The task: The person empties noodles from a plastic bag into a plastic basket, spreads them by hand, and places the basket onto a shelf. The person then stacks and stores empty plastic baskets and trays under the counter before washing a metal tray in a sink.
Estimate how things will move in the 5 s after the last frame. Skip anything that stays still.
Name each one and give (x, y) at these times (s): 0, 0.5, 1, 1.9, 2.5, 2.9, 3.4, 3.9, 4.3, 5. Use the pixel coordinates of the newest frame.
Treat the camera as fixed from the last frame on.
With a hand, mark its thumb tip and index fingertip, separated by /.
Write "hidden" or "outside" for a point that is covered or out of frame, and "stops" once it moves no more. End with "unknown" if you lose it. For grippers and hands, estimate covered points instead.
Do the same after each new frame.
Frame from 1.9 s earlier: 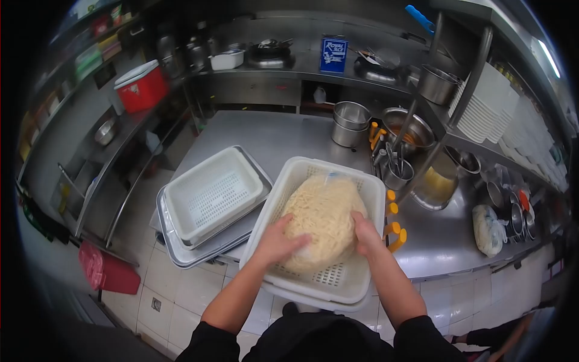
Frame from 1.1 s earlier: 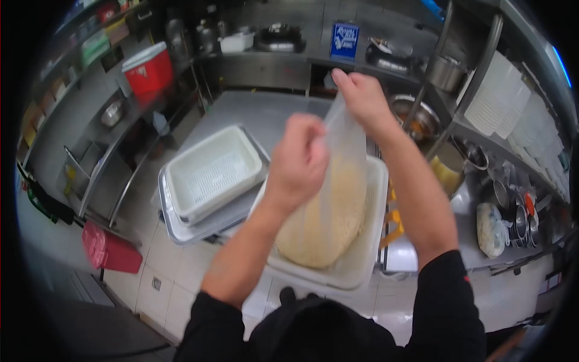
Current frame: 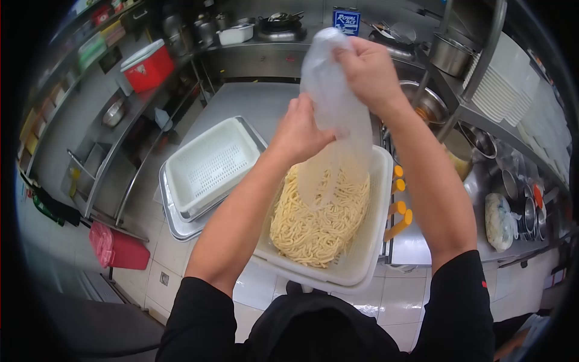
clear plastic bag: (335, 118) (372, 85) (247, 79) (142, 133) hidden hidden hidden hidden hidden hidden
pile of yellow noodles: (317, 215) (317, 215) (317, 215) (317, 215) (317, 215) (320, 200) (324, 203) (326, 197) (321, 199) (317, 197)
left hand: (328, 113)/(321, 103) (339, 91)/(347, 78) (222, 94)/(223, 75) (138, 137)/(136, 134) (170, 115)/(175, 100) (299, 198)/(306, 188) (305, 181)/(304, 170) (311, 222)/(320, 202) (285, 246)/(293, 229) (265, 188)/(261, 171)
right hand: (331, 48)/(334, 61) (388, 78)/(376, 60) (324, 169)/(333, 157) (326, 185)/(346, 185) (285, 216)/(326, 202) (305, 210)/(326, 186) (342, 228)/(352, 220) (343, 234)/(349, 208) (365, 188)/(369, 170) (341, 145)/(341, 140)

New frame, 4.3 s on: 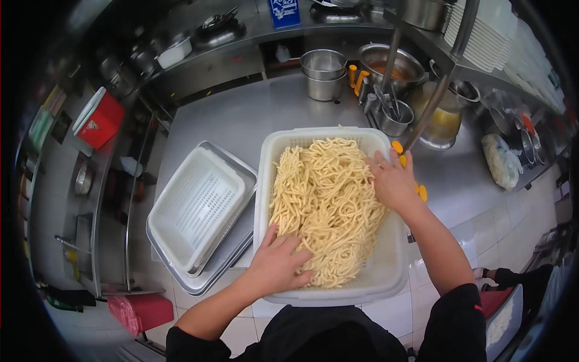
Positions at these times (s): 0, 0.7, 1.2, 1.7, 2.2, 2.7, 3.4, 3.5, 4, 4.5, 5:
pile of yellow noodles: (327, 210) (324, 212) (329, 210) (341, 220) (402, 282) (522, 267) (520, 239) (522, 234) (526, 193) (533, 178) (529, 175)
large white perforated basket: (330, 214) (330, 214) (332, 213) (336, 220) (395, 271) (514, 268) (518, 243) (520, 236) (524, 193) (532, 178) (529, 175)
left hand: (309, 276)/(311, 255) (263, 222)/(252, 205) (268, 214)/(257, 208) (269, 211)/(260, 207) (298, 252)/(295, 248) (502, 240)/(503, 237) (510, 226)/(508, 223) (512, 220)/(511, 219) (508, 181)/(505, 179) (520, 179)/(518, 179) (519, 172)/(517, 172)
right hand: (370, 181)/(368, 159) (329, 143)/(328, 136) (394, 235)/(404, 227) (393, 232)/(397, 227) (447, 275)/(453, 276) (518, 286)/(519, 287) (519, 260)/(518, 263) (520, 254)/(519, 257) (530, 203)/(530, 205) (526, 187)/(525, 188) (507, 232)/(503, 237)

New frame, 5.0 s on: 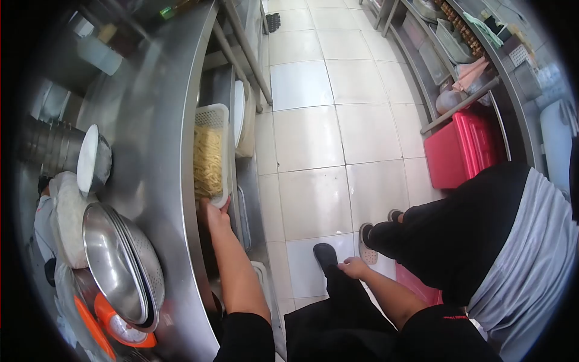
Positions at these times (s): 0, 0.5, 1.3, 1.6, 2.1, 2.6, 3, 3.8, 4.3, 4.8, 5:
pile of yellow noodles: (208, 163) (214, 192) (214, 192) (215, 179) (213, 125) hidden hidden hidden hidden hidden hidden
large white perforated basket: (212, 156) (212, 201) (212, 201) (214, 173) (214, 116) hidden hidden hidden hidden hidden hidden
left hand: (204, 194)/(206, 190) (246, 260)/(241, 258) (252, 322)/(243, 309) (217, 212)/(220, 215) (218, 153)/(219, 154) (290, 177)/(265, 182) outside unknown
right hand: (337, 264)/(343, 265) (328, 274)/(336, 264) (271, 284)/(275, 278) (333, 226)/(333, 231) (358, 259)/(362, 260) (356, 253)/(359, 256) (328, 223)/(328, 211) unknown

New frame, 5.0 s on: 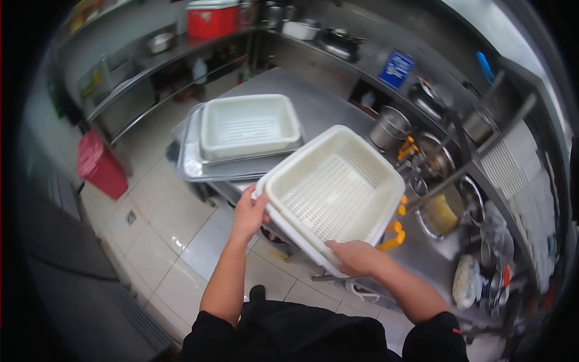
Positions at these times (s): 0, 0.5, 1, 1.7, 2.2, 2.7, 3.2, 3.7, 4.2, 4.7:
large cream perforated basket: (333, 195) (346, 188) (375, 191) (436, 279) (443, 272) (507, 298) stops
large white perforated basket: hidden hidden (356, 193) (356, 193) (356, 193) (351, 188) (366, 185) (443, 275) (496, 327) (511, 329)
left hand: (266, 196)/(260, 188) (275, 193)/(268, 186) (306, 174)/(337, 176) (422, 270)/(418, 280) (317, 243)/(306, 222) (289, 190)/(277, 175) (279, 179)/(273, 173) (339, 280)/(335, 260) (480, 318)/(477, 301) (499, 335)/(501, 325)
right hand: (342, 263)/(334, 248) (355, 250)/(359, 244) (386, 195)/(403, 200) (443, 298)/(454, 300) (406, 285)/(425, 272) (367, 249)/(378, 248) (393, 240)/(398, 238) (441, 334)/(445, 318) outside (498, 344)/(495, 345)

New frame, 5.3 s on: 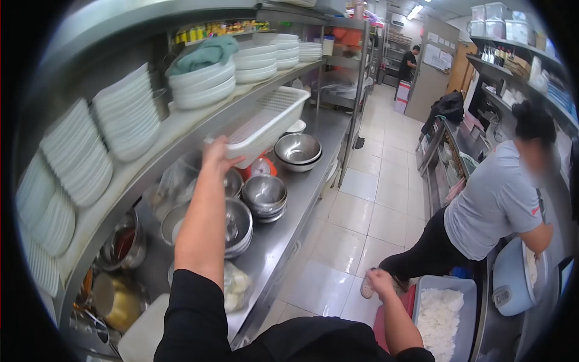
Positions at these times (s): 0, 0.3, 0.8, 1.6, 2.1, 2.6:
large white perforated basket: (262, 125) (255, 121) (264, 119) (261, 113) (264, 110) (311, 102)
left hand: (227, 138)/(228, 136) (224, 129)/(224, 128) (219, 126)/(218, 125) (212, 128)/(209, 130) (241, 120)/(227, 119) (280, 120)/(270, 118)
right hand: (366, 273)/(369, 279) (379, 300)/(379, 305) (380, 259)/(381, 263) (300, 125)/(306, 109) (295, 109)/(296, 102) (356, 113)/(361, 107)

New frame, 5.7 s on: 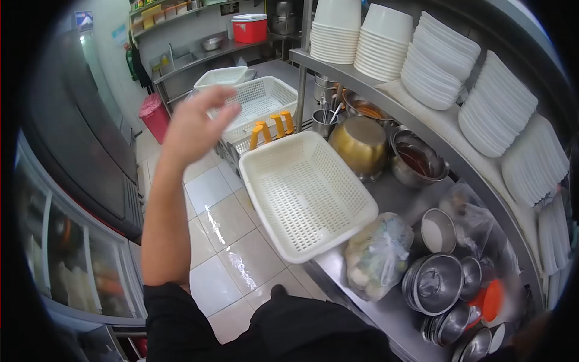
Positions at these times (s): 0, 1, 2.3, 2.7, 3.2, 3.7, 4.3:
large cream perforated basket: (306, 193) (306, 193) (306, 193) (306, 193) (306, 194) (244, 150) (260, 101)
small white perforated basket: (222, 78) (222, 78) (230, 84) (231, 83) (226, 78) (226, 78) (236, 86)
stack of metal trays: hidden (198, 83) (214, 94) stops
left hand: (236, 108)/(232, 95) (211, 112)/(212, 125) (208, 74)/(207, 71) (209, 75)/(206, 76) (216, 78)/(221, 76) (204, 95)/(209, 94) (199, 90)/(198, 92)

